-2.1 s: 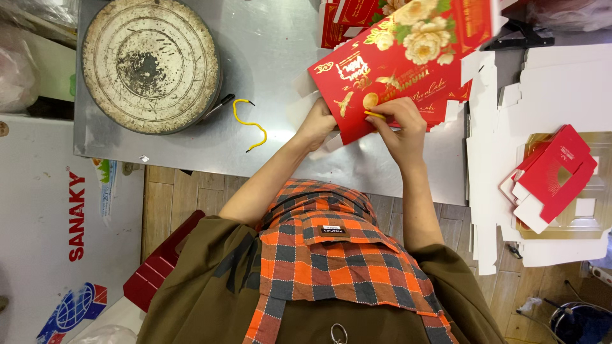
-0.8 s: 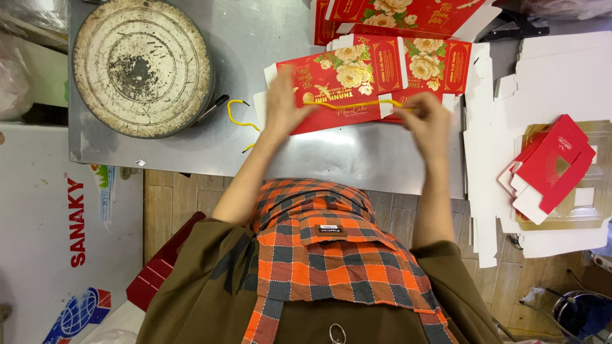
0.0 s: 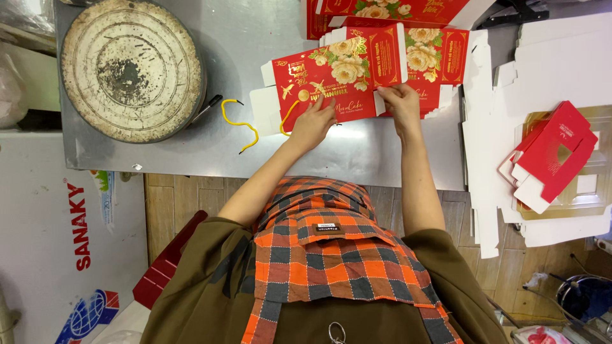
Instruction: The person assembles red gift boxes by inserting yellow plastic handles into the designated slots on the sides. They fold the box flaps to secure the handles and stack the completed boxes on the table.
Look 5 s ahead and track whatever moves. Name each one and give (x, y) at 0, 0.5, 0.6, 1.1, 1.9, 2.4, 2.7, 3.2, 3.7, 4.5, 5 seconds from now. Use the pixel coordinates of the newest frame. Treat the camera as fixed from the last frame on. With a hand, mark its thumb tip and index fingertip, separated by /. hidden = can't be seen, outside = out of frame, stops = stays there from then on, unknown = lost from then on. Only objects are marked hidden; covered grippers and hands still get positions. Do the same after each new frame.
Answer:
red floral gift box: (335, 78) (330, 79) (331, 81) (315, 87) (313, 85) (317, 87) (323, 87) (331, 85) (324, 100) stops
yellow cord handle: (288, 119) (286, 117) (286, 116) (276, 119) (261, 116) (263, 118) (260, 113) (262, 108) (266, 114) (264, 114) (269, 110)
left hand: (335, 122)/(334, 109) (333, 124)/(328, 121) (332, 125)/(329, 118) (325, 100)/(321, 99) (325, 98)/(321, 95) (335, 113)/(334, 99) (330, 124)/(337, 94) (338, 129)/(348, 100) (334, 149)/(349, 114) (333, 113)/(329, 113) (340, 114)/(333, 114)
right hand: (381, 87)/(385, 85) (378, 86)/(368, 90) (378, 88)/(366, 93) (359, 98)/(347, 102) (368, 100)/(352, 94) (376, 120)/(360, 96) (388, 132)/(374, 93) (365, 113)/(368, 91) (349, 121)/(352, 105) (349, 125)/(348, 112) (355, 132)/(355, 110)

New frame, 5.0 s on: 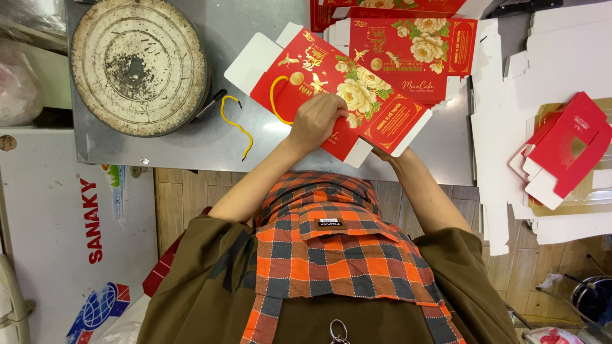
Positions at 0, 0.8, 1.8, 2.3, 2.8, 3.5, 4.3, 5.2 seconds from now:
red floral gift box: (329, 95) (383, 77) (329, 125) (353, 56) (329, 4) outside (191, 14) (269, 32)
yellow cord handle: (274, 105) (314, 49) hidden hidden hidden hidden hidden hidden
yellow cord handle: (237, 126) (237, 126) (237, 126) (237, 126) (237, 126) (237, 126) (273, 84) (319, 110)
left hand: (346, 109)/(339, 109) (353, 110)/(340, 104) (329, 104)/(335, 72) (298, 111)/(289, 92) (262, 47)/(261, 42) (204, 54)/(220, 46) (212, 60)/(217, 40) (282, 136)/(286, 116)
right hand: (361, 127)/(361, 105) (363, 136)/(374, 105) (345, 106)/(347, 93) (286, 99)/(280, 90) (269, 46)/(262, 43) (258, 95)/(253, 85) (284, 83)/(284, 76) (313, 87)/(339, 96)

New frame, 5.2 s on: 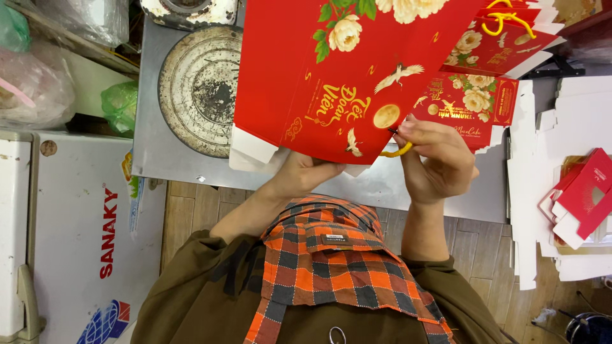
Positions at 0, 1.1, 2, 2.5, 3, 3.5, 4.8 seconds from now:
red floral gift box: (344, 72) (372, 66) (376, 64) (368, 65) (290, 82) (267, 89) (286, 102)
yellow cord handle: (400, 151) (412, 139) (413, 145) (452, 119) (396, 115) (257, 148) (254, 157)
left hand: (342, 167)/(348, 148) (370, 141)/(371, 122) (361, 122)/(366, 116) (341, 112)/(342, 114) (277, 105)/(279, 96) (223, 120)/(204, 123) (262, 145)/(252, 136)
right hand: (394, 129)/(423, 141) (406, 123)/(415, 117) (412, 122)/(405, 122) (495, 119)/(472, 119) (490, 111)/(483, 111) (398, 115)/(397, 112) (340, 150)/(345, 104)

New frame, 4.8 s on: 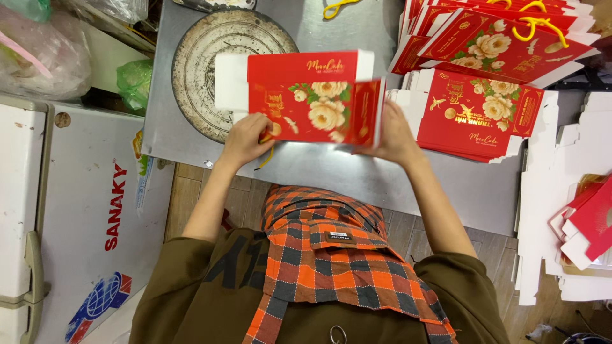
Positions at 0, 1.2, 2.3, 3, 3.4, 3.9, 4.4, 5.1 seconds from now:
red floral gift box: (304, 98) (314, 127) (430, 90) (434, 90) (394, 88) (382, 90) (380, 92) (375, 96)
yellow cord handle: (268, 151) hidden (322, 80) (322, 69) (336, 88) (314, 88) (317, 76) (310, 85)
left hand: (276, 140)/(267, 130) (331, 109)/(330, 105) (302, 123)/(305, 131) (258, 107)/(262, 95) (350, 126)/(350, 118) (353, 134)/(353, 118) (353, 129)/(355, 123) (346, 139)/(351, 133)
right hand: (354, 151)/(364, 106) (417, 117)/(364, 118) (414, 162)/(434, 138) (401, 151)/(412, 135) (378, 161)/(391, 138) (370, 164)/(383, 140) (369, 165)/(383, 142) (365, 169)/(379, 146)

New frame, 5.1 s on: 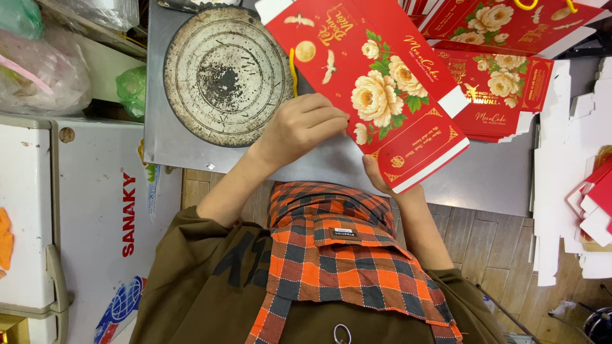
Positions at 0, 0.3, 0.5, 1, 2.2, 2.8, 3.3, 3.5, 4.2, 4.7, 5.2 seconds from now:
red floral gift box: (368, 81) (363, 81) (360, 83) (326, 127) (357, 133) (343, 150) (348, 144) (348, 143) (379, 133) (433, 105) (515, 2)
yellow cord handle: hidden hidden hidden (333, 164) (351, 161) (336, 179) (341, 169) (341, 169) (355, 154) (402, 142) (445, 85)
yellow cord handle: (294, 76) (284, 74) (282, 74) (274, 103) (293, 115) (290, 124) (289, 117) (286, 118) (319, 123) (396, 102) outside
left hand: (337, 129)/(340, 121) (331, 126)/(345, 116) (335, 127)/(348, 120) (358, 136)/(370, 127) (363, 149)/(359, 139) (361, 152)/(361, 143) (353, 142)/(355, 136) (353, 141)/(354, 136) (352, 123)/(347, 120) (391, 104)/(390, 96) outside
right hand: (365, 157)/(377, 132) (367, 161)/(381, 135) (368, 169)/(380, 138) (401, 169)/(401, 117) (388, 147)/(398, 130) (373, 149)/(355, 144) (384, 151)/(381, 140) (383, 153)/(383, 141) (412, 154)/(423, 141) (455, 131)/(537, 118) (479, 156)/(502, 145)

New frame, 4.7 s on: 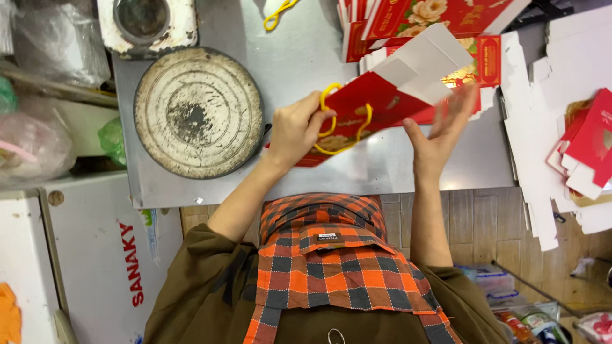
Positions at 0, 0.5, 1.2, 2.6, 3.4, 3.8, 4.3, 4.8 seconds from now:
red floral gift box: (373, 100) outside outside outside stops
yellow cord handle: (349, 141) (386, 77) (421, 19) outside stops
yellow cord handle: (328, 107) outside outside outside stops
yellow cord handle: hidden hidden hidden hidden hidden outside (362, 67) (367, 64)
left hand: (333, 108)/(329, 101) outside (403, 0)/outside outside unknown
right hand: (403, 119)/(472, 92) (441, 136)/(460, 121) (425, 102)/(459, 72) (395, 72)/(415, 55) (398, 75)/(417, 58) (380, 76)/(402, 55) (357, 65)/(351, 62) (360, 70)/(353, 65)

